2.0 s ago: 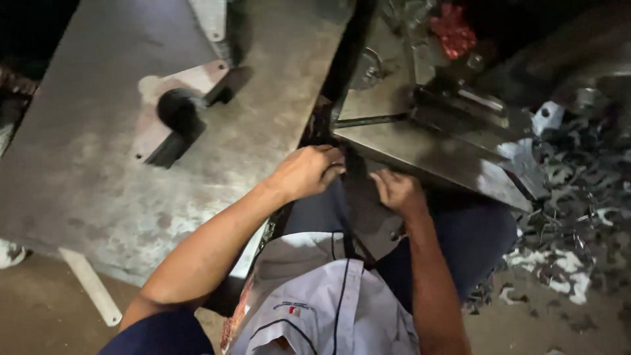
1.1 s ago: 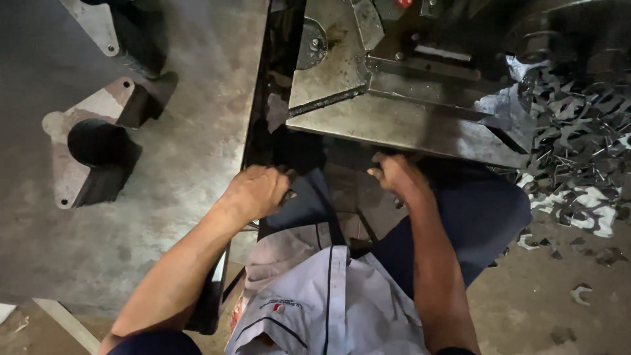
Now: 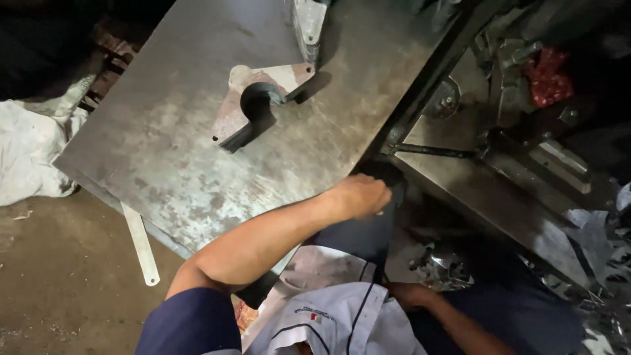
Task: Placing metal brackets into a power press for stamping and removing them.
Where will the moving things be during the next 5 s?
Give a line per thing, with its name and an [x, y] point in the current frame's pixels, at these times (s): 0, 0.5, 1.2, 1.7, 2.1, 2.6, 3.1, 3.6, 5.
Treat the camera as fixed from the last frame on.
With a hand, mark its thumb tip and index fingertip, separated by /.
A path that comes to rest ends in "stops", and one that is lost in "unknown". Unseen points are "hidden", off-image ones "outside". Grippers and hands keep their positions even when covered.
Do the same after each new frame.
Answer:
right hand: [390, 311]/[387, 300] [395, 313]/[383, 299] [386, 290]/[379, 282] [391, 289]/[387, 283] [399, 285]/[397, 282] [392, 271]/[390, 265] [419, 234]/[429, 228] [402, 241]/[399, 232] [402, 240]/[412, 236]

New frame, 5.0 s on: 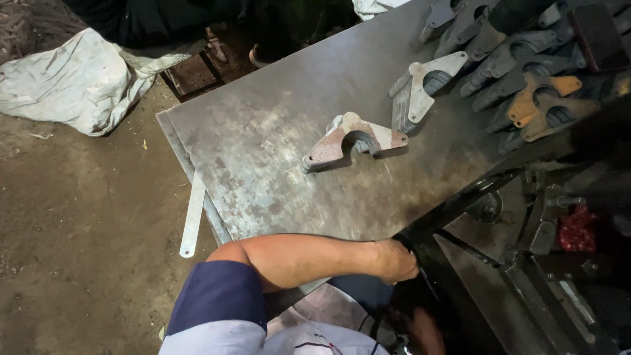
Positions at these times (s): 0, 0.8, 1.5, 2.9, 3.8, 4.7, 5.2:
stack of metal brackets: [353, 135] [353, 135] [353, 135] [343, 112] [367, 223] [471, 224] [480, 214]
left hand: [394, 284]/[402, 273] [395, 284]/[401, 273] [390, 283]/[398, 273] [352, 100]/[345, 95] [366, 220]/[355, 205] [472, 219]/[467, 209] [489, 198]/[488, 195]
right hand: [397, 313]/[406, 313] [401, 318]/[408, 329] [403, 316]/[414, 314] [425, 312]/[432, 307] [353, 269]/[361, 252] [434, 245]/[436, 238] [456, 259]/[445, 246]

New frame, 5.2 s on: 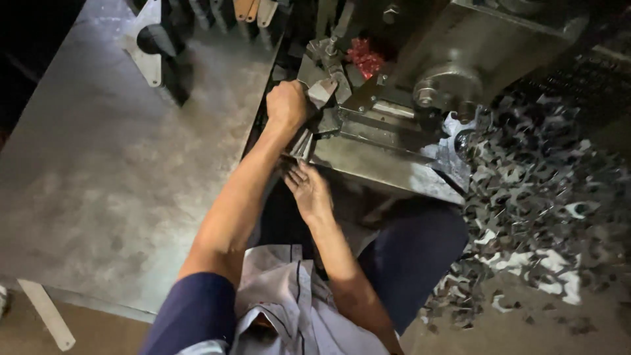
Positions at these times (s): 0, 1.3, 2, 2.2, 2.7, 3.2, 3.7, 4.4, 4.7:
stack of metal brackets: [310, 114] [303, 96] [309, 94] [308, 92] [309, 92] [304, 86] [310, 80] [303, 92] [314, 90]
left hand: [301, 97]/[299, 95] [297, 98]/[294, 80] [307, 94]/[296, 70] [306, 91]/[295, 70] [314, 96]/[305, 75] [308, 93]/[299, 73] [306, 84]/[300, 62] [298, 77]/[293, 63] [314, 84]/[297, 84]
right hand: [306, 166]/[295, 163] [314, 116]/[324, 91] [323, 111]/[331, 87] [324, 106]/[330, 81] [326, 111]/[327, 88] [326, 106]/[329, 85] [329, 101]/[331, 80] [330, 146]/[335, 128] [312, 167]/[314, 152]

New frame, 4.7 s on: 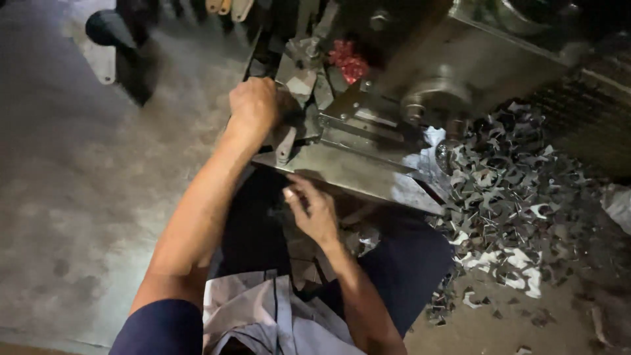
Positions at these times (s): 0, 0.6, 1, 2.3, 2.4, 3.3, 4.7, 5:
stack of metal brackets: [288, 106] [259, 91] stops
flat metal bracket: hidden [338, 124] [347, 104] [337, 130] [364, 128] [352, 127] hidden hidden
left hand: [288, 99]/[269, 99] [333, 116]/[325, 133] [330, 134]/[325, 129] [339, 127]/[340, 123] [341, 140]/[346, 127] [267, 91]/[243, 102] [336, 115]/[326, 130] [318, 156]/[313, 137]
right hand: [288, 192]/[290, 175] [350, 143]/[336, 155] [358, 124]/[348, 137] [359, 156]/[357, 155] [355, 148]/[350, 141] [376, 141]/[367, 131] [344, 150]/[338, 158] [385, 137]/[346, 144]

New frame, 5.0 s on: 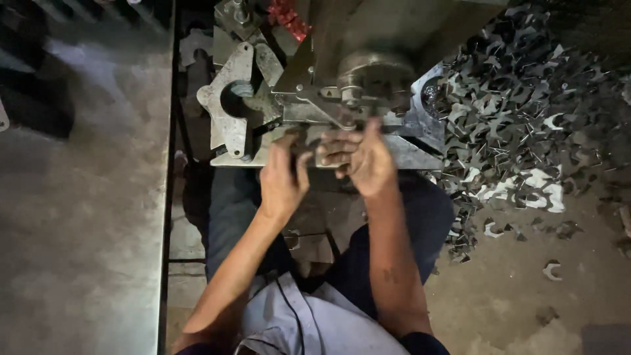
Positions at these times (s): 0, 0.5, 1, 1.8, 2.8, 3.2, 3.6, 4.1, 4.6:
flat metal bracket: [327, 116] [320, 126] [333, 126] [359, 112] hidden hidden hidden hidden hidden
flat metal bracket: hidden hidden hidden [203, 93] [301, 133] [308, 100] [316, 106] [332, 115] [340, 116]
left hand: [303, 153]/[294, 134] [310, 109]/[313, 112] [303, 160]/[308, 149] [209, 98]/[173, 100] [297, 136]/[287, 137] [298, 129]/[288, 123] [308, 152]/[302, 140] [310, 122]/[310, 97] [323, 132]/[332, 116]
right hand: [373, 120]/[332, 134] [383, 146]/[365, 142] [353, 138]/[338, 132] [362, 131]/[369, 122] [324, 162]/[299, 174] [325, 121]/[317, 139] [331, 123]/[324, 145] [372, 120]/[342, 132] [350, 150]/[340, 152]

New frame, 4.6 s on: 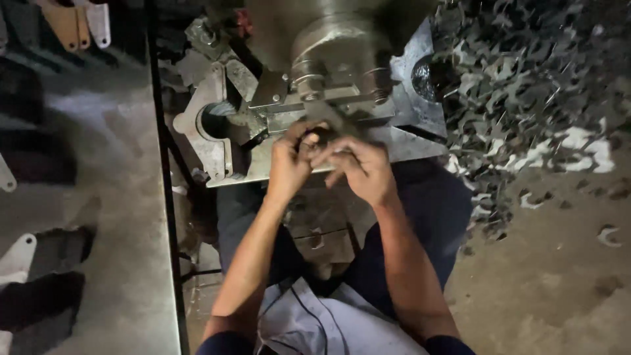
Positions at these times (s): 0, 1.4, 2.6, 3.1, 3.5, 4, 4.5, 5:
flat metal bracket: [325, 120] [463, 95] hidden hidden hidden hidden hidden hidden
flat metal bracket: hidden [282, 133] [316, 118] [315, 128] [321, 126] [348, 104] hidden hidden
flat metal bracket: hidden hidden hidden hidden hidden [202, 114] [287, 128] [286, 117]
left hand: [314, 138]/[319, 121] [278, 131]/[283, 142] [288, 123]/[289, 107] [289, 154]/[297, 141] [210, 123]/[181, 119] [204, 123]/[189, 125] [283, 122]/[281, 141] [283, 142]/[276, 145]
right hand: [339, 152]/[330, 156] [489, 98]/[447, 87] [362, 113]/[341, 102] [337, 134]/[326, 129] [338, 133]/[333, 117] [353, 117]/[359, 111] [325, 149]/[317, 154] [312, 129]/[307, 140]

